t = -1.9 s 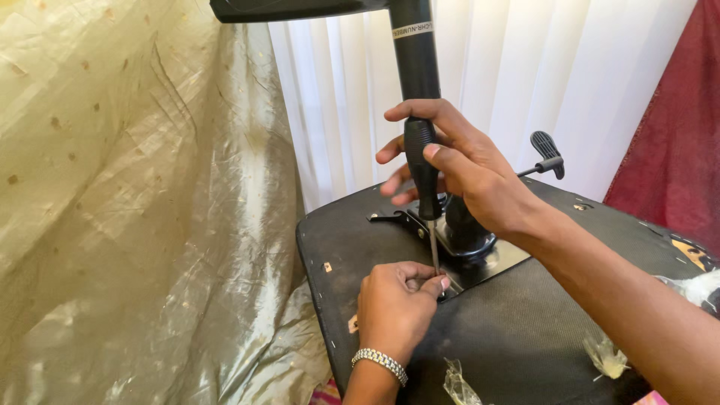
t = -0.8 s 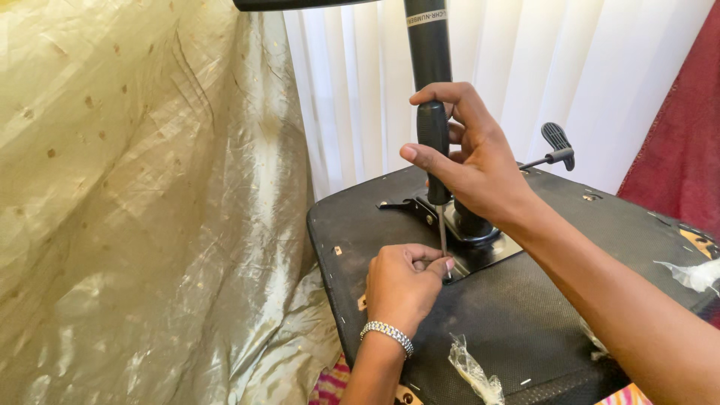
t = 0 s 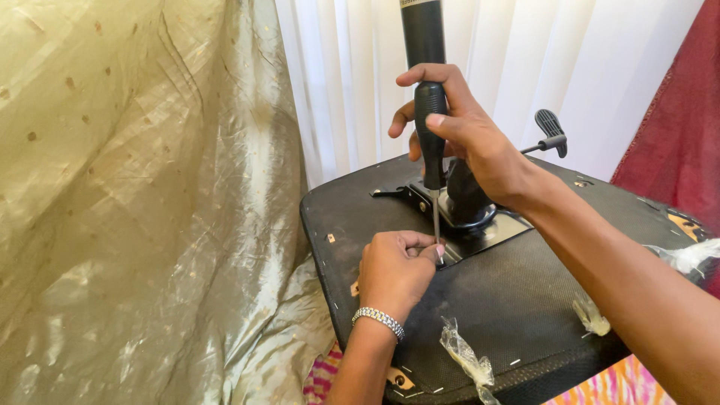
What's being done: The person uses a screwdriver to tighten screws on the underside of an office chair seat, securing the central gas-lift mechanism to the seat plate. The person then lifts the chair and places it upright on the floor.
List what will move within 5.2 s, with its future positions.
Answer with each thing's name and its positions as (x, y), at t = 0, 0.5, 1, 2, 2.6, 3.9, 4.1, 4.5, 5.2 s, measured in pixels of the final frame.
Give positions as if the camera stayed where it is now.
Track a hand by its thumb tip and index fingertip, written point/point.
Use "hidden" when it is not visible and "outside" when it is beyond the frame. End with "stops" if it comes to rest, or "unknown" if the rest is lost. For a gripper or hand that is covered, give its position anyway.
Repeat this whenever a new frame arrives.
black-handled screwdriver: (433, 165) (428, 164) (424, 162) (437, 160) (450, 156) (429, 158) (438, 159) (432, 158) (432, 157)
right hand: (423, 124)/(407, 81) (396, 133)/(403, 86) (404, 135)/(400, 83) (392, 137)/(414, 51) (421, 109)/(448, 73) (420, 124)/(410, 78) (399, 133)/(409, 76) (432, 122)/(418, 79) (417, 119)/(402, 67)

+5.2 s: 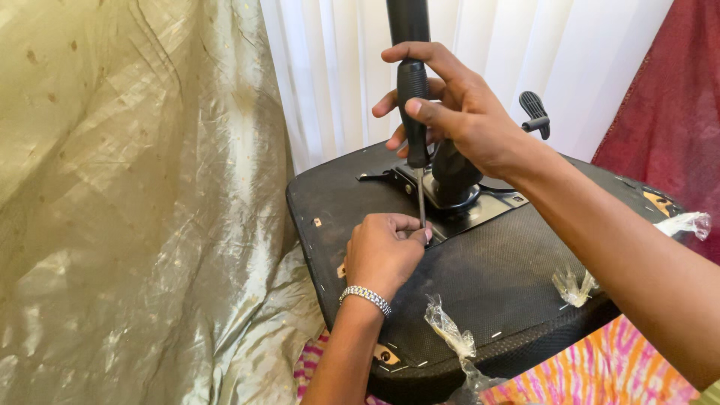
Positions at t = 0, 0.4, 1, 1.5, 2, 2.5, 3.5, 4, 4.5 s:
black-handled screwdriver: (415, 143) (411, 147) (424, 147) (431, 144) (426, 142) (414, 145) (421, 147) (422, 147) (430, 147)
left hand: (428, 232)/(422, 229) (428, 235)/(421, 230) (411, 223)/(414, 216) (398, 218)/(409, 213) (393, 221)/(405, 216) (398, 223)/(409, 216) (400, 223)/(410, 221) (399, 221)/(410, 218) (425, 221)/(418, 223)
right hand: (400, 105)/(384, 52) (399, 101)/(381, 61) (389, 122)/(408, 60) (412, 91)/(422, 67) (431, 89)/(405, 58) (423, 96)/(391, 63) (414, 102)/(409, 62) (422, 96)/(400, 71) (407, 101)/(413, 50)

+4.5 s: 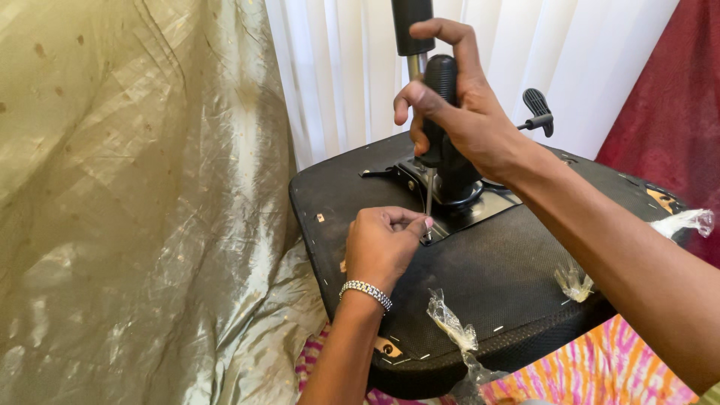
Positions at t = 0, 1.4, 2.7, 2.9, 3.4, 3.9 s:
right hand: (412, 96)/(418, 44) (399, 116)/(400, 45) (398, 100)/(402, 57) (427, 91)/(400, 46) (382, 110)/(398, 43) (389, 110)/(398, 59)

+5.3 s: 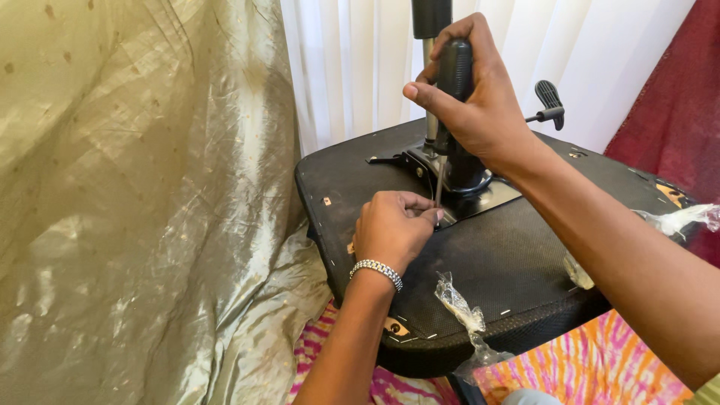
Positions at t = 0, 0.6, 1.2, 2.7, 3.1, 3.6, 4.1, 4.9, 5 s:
left hand: (437, 214)/(429, 208) (440, 205)/(427, 207) (444, 206)/(427, 208) (437, 217)/(430, 214) (421, 221)/(427, 208) (431, 217)/(427, 212) (436, 212)/(428, 209) stops
right hand: (403, 89)/(437, 45) (405, 100)/(428, 44) (408, 106)/(414, 48) (404, 100)/(431, 37) (420, 94)/(420, 52) (433, 89)/(412, 48) (427, 89)/(413, 49) (444, 95)/(421, 51) (436, 89)/(423, 47)

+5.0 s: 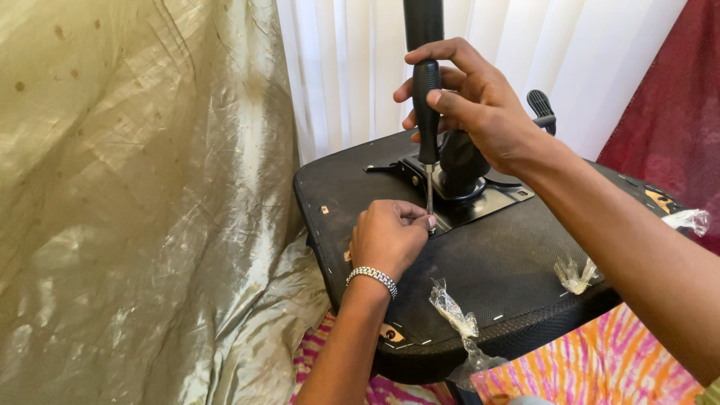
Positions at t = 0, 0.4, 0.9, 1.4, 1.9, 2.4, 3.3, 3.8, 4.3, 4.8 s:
left hand: (431, 219)/(424, 216) (433, 221)/(425, 217) (437, 220)/(425, 215) (431, 218)/(427, 213) (434, 219)/(428, 216) (430, 217)/(426, 214) (419, 227)/(422, 220) (430, 229)/(423, 226) stops
right hand: (426, 100)/(412, 60) (400, 119)/(407, 47) (408, 127)/(415, 72) (421, 107)/(405, 59) (394, 116)/(412, 63) (416, 113)/(409, 56) (412, 112)/(418, 65) (432, 96)/(412, 78) (425, 104)/(405, 73) (397, 108)/(410, 80)

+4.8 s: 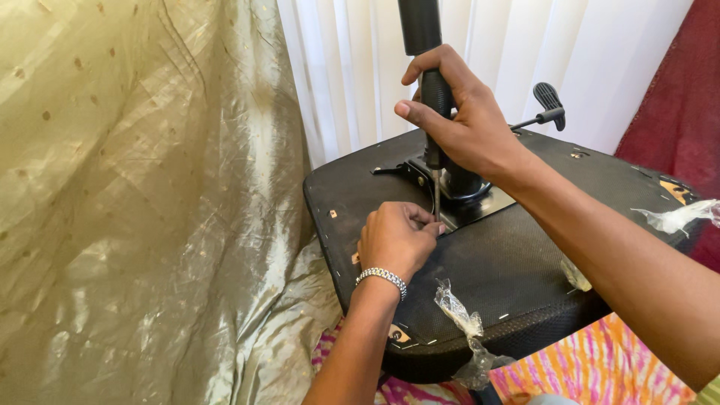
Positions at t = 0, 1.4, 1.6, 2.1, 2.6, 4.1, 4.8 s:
black-handled screwdriver: (435, 149) (436, 150) (434, 150) (435, 141) (442, 144) (521, 181) (524, 178)
black office chair: (478, 217) (478, 217) (478, 217) (478, 217) (478, 217) (470, 227) (461, 222)
small metal screw: (439, 231) hidden hidden hidden hidden hidden (409, 227)
left hand: (441, 226)/(432, 224) (436, 226)/(433, 222) (438, 224)/(432, 219) (440, 218)/(433, 218) (438, 221)/(432, 219) (437, 230)/(423, 216) (409, 216)/(407, 208)
right hand: (399, 109)/(412, 81) (408, 69)/(446, 95) (398, 55)/(429, 101) (419, 63)/(405, 88) (436, 63)/(451, 87) (496, 183)/(512, 176) (493, 187)/(509, 194)

